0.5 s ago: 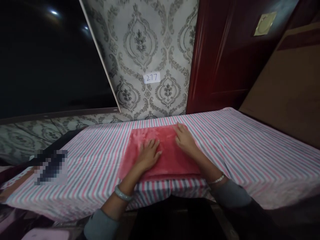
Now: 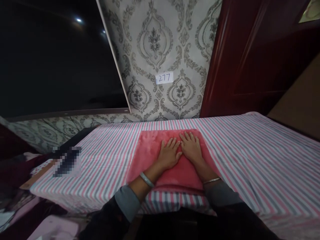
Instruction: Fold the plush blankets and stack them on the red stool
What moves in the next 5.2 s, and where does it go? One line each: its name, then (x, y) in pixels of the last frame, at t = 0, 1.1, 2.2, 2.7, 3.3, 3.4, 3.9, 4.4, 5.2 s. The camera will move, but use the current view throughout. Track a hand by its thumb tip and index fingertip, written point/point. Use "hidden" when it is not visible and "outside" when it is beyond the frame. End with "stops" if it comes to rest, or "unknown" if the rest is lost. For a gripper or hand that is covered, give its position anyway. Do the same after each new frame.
left hand: (182, 152)/(180, 142) (176, 138)/(175, 132) (157, 149)/(155, 138) (159, 169)/(154, 155) (140, 164)/(140, 156) (151, 157)/(151, 149) (183, 152)/(181, 141) (148, 149)/(143, 141) (181, 138)/(180, 132)
right hand: (182, 142)/(180, 135) (180, 135)/(179, 131) (182, 138)/(179, 132) (184, 155)/(182, 146) (186, 147)/(184, 139) (193, 137)/(190, 130) (200, 137)/(195, 131) (198, 137)/(191, 131) (200, 126)/(198, 121)

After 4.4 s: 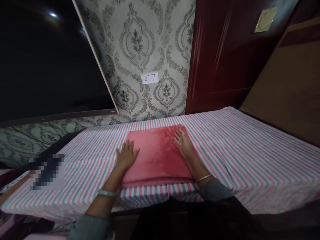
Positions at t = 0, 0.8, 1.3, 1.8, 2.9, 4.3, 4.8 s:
left hand: (137, 149)/(133, 142) (168, 135)/(167, 129) (142, 136)/(140, 133) (142, 143)/(140, 135) (127, 181)/(132, 167) (174, 180)/(181, 163) (192, 165)/(193, 160)
right hand: (183, 132)/(178, 128) (185, 122)/(183, 118) (178, 123)/(176, 120) unknown

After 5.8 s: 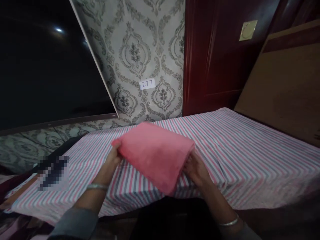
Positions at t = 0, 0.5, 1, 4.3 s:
folded pink plush blanket: (154, 153) (153, 154) (147, 129) (152, 153)
right hand: (191, 149)/(183, 148) (177, 150)/(181, 142) (173, 117)/(174, 113) (233, 144)/(233, 142)

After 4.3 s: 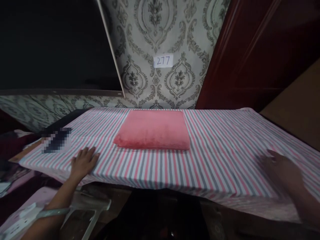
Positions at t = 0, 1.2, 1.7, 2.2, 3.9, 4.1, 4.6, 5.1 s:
left hand: (97, 153)/(96, 149) (122, 146)/(121, 145) (128, 128)/(126, 130) (134, 117)/(132, 119) (112, 153)/(114, 149) (116, 152)/(117, 149) (118, 157)/(121, 155) (118, 157)/(122, 156)
right hand: (248, 152)/(248, 149) (188, 153)/(188, 148) (183, 135)/(184, 140) (180, 124)/(179, 120) (196, 158)/(195, 153) (193, 158)/(193, 153) (192, 162)/(196, 162) (191, 162)/(194, 162)

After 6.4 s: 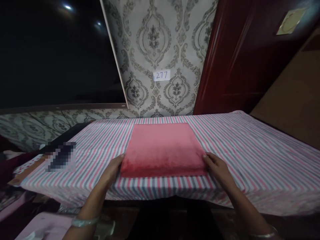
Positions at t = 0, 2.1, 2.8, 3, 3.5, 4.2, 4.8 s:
right hand: (202, 156)/(200, 156) (197, 149)/(198, 142) (181, 141)/(182, 129) (164, 132)/(165, 123) (174, 135)/(178, 129) (181, 142)/(181, 135) (160, 164)/(156, 152)

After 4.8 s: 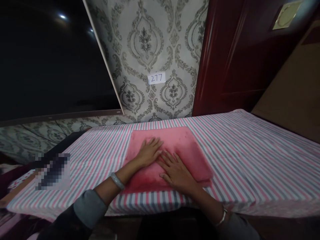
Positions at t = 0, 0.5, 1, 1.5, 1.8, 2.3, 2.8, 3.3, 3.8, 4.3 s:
left hand: (160, 151)/(162, 142) (165, 136)/(165, 132) (170, 135)/(171, 130) (187, 136)/(188, 131) (185, 130)/(183, 126) (162, 137)/(163, 131) (156, 139)/(158, 134) (147, 131)/(148, 133) (145, 143)/(147, 136) (138, 135)/(141, 133)
right hand: (159, 175)/(155, 160) (160, 174)/(155, 160) (168, 170)/(165, 157) (173, 177)/(170, 160) (174, 177)/(170, 160) (169, 172)/(165, 160) (146, 191)/(139, 171) (147, 190)/(141, 171) (125, 199)/(119, 180) (125, 197)/(119, 179)

